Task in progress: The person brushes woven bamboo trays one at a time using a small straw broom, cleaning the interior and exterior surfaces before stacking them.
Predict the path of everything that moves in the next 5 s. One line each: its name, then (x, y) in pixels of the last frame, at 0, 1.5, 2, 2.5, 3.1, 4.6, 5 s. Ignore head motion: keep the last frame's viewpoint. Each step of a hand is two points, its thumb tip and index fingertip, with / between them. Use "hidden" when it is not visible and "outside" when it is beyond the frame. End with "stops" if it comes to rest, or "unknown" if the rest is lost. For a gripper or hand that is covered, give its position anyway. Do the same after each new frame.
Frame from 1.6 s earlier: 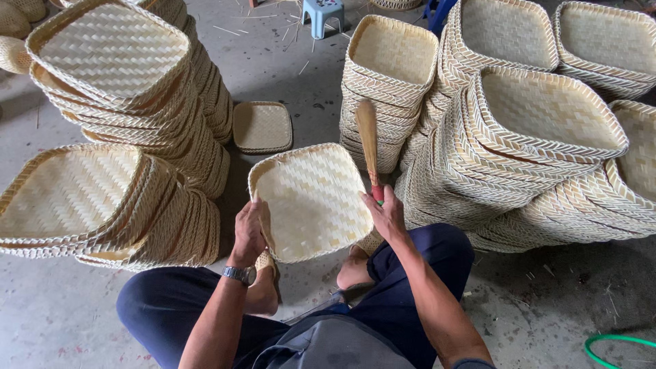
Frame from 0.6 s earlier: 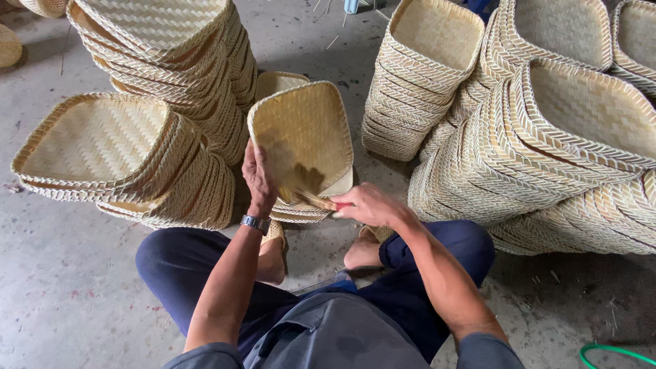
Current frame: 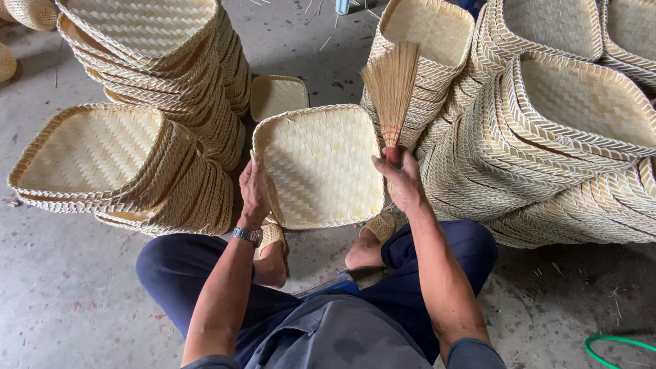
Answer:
small straw broom with red handle: (391, 106) (350, 143) (309, 182) (394, 124) (376, 116) (419, 130) (388, 153)
square woven bamboo tray: (318, 166) (309, 150) (298, 137) (323, 150) (321, 157) (353, 162) (328, 82)
left hand: (256, 158)/(267, 149) (271, 150)/(275, 134) (266, 148)/(266, 137) (340, 213)/(355, 196) (266, 158)/(277, 150) (330, 223)/(339, 203) (305, 141)/(312, 133)
right hand: (378, 159)/(388, 156) (382, 183)/(376, 168) (355, 205)/(339, 200) (365, 173)/(374, 175) (382, 169)/(391, 153) (398, 177)/(408, 180) (395, 186)/(403, 189)

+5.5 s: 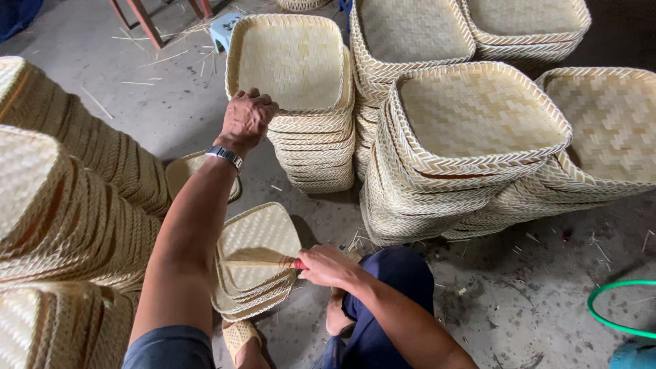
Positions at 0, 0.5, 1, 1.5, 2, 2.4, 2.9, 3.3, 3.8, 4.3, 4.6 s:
small straw broom with red handle: (262, 262) (262, 256) (297, 254) (293, 258) (294, 260) (254, 240) (230, 273) (240, 236) (247, 183) (300, 165) (236, 233)
square woven bamboo tray: (286, 65) (300, 70) (296, 75) stops
square woven bamboo tray: (258, 246) (258, 246) (258, 246) (258, 246) (247, 255) (233, 247) (227, 251) (217, 249) (227, 260) (244, 266) (220, 272)
left hand: (268, 112)/(272, 112) (284, 108)/(290, 109) (231, 192)/(223, 181) (238, 277)/(221, 282) (218, 283)/(213, 279) (203, 278)/(199, 265) (201, 281)/(194, 268) (189, 284)/(180, 269) (193, 288)/(186, 274) (199, 288)/(186, 275) (237, 250)/(236, 243)
right hand: (302, 275)/(311, 263) (300, 272)/(305, 259) (324, 266)/(323, 263) (325, 266)/(324, 262) (326, 269)/(328, 263) (287, 253)/(284, 242) (270, 274)/(264, 269) (283, 249)/(278, 245) (280, 208)/(286, 197) (293, 230)/(304, 215) (262, 276)/(276, 261)

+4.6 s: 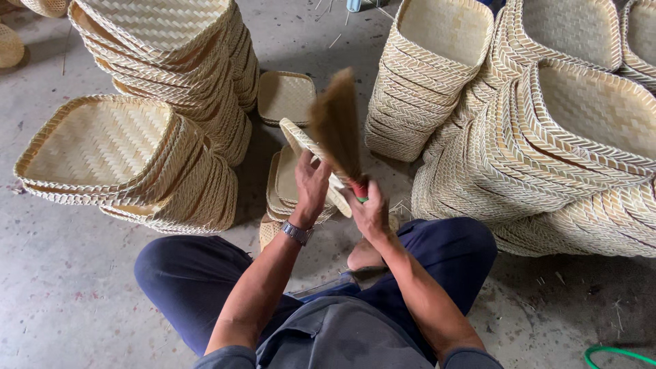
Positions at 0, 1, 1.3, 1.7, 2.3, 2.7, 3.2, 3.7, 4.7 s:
small straw broom with red handle: (341, 138) (306, 145) (355, 152) (347, 182) (397, 114) (416, 119) (373, 129) (427, 146) (367, 195)
square woven bamboo tray: (314, 164) (311, 150) (313, 144) (292, 133) (319, 146) (339, 159) (334, 162) (292, 121) (439, 30)
left hand: (331, 155)/(327, 152) (288, 164)/(293, 159) (278, 160)/(284, 147) (261, 155)/(262, 141) (321, 199)/(333, 185) (301, 192)/(280, 172) (295, 185)/(294, 171) (263, 154)/(258, 140) (435, 61)/(408, 43)
right hand: (345, 186)/(362, 179) (371, 178)/(358, 166) (372, 183)/(367, 176) (373, 199)/(367, 198) (382, 162)/(388, 165) (391, 167)/(401, 172) (379, 168)/(384, 156) (419, 189)/(429, 194) (378, 219)/(387, 214)

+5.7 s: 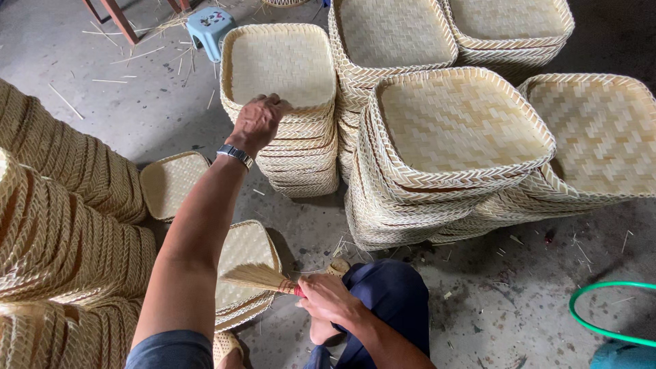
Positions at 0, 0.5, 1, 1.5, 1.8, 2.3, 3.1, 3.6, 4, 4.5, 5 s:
small straw broom with red handle: (264, 280) (288, 275) (276, 272) (287, 218) (293, 205) (227, 233) (196, 359) (131, 289) (184, 252) (221, 294) (257, 212)
square woven bamboo tray: (238, 262) (238, 262) (233, 271) (251, 272) (253, 261) (205, 272) (166, 275) (194, 286) (170, 305) (172, 267) (203, 258)
left hand: (276, 111)/(284, 106) (211, 234)/(198, 224) (235, 311)/(237, 308) (249, 342)/(251, 328) (203, 331)/(172, 310) (139, 310)/(143, 292) (116, 322)/(108, 304) (136, 310)/(129, 293) (116, 327)/(111, 309) (126, 315)/(118, 303) (170, 317)/(168, 303)
right hand: (299, 304)/(309, 292) (314, 299)/(318, 296) (301, 292)/(309, 285) (293, 266)/(306, 260) (294, 262)/(304, 252) (259, 274)/(268, 252) (237, 357)/(228, 339) (203, 305)/(189, 278) (243, 272)/(226, 250) (245, 323)/(237, 306) (252, 264)/(267, 254)

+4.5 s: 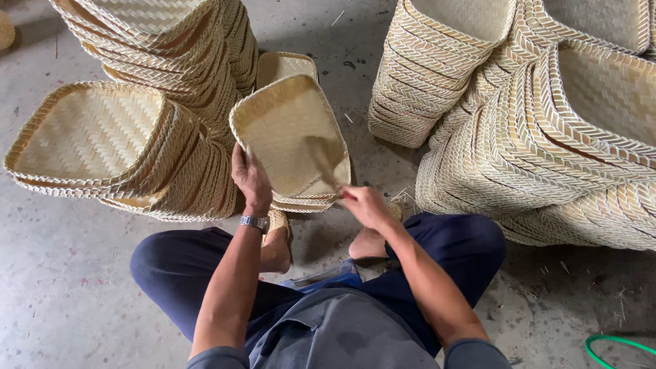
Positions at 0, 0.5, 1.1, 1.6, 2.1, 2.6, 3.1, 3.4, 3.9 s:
small straw broom with red handle: (328, 172) (400, 114) (392, 84) (311, 183) (410, 111) (331, 149) (401, 162) (313, 150) (373, 126)
square woven bamboo tray: (288, 135) (315, 141) (331, 181) (297, 149) (329, 166) (321, 164) (309, 160) (313, 153) (309, 144)
left hand: (251, 149)/(245, 138) (274, 173)/(273, 163) (273, 155)/(278, 148) (251, 158)/(259, 157) (275, 167)/(262, 165) (324, 162)/(324, 157) (284, 173)/(290, 157) (292, 168)/(296, 156) (269, 155)/(276, 140)
right hand: (339, 205)/(335, 190) (372, 157)/(384, 157) (380, 149)/(394, 135) (346, 213)/(343, 194) (383, 166)/(390, 160) (342, 196)/(354, 180) (412, 179)/(412, 176) (363, 184)/(347, 175) (392, 161)/(391, 151)

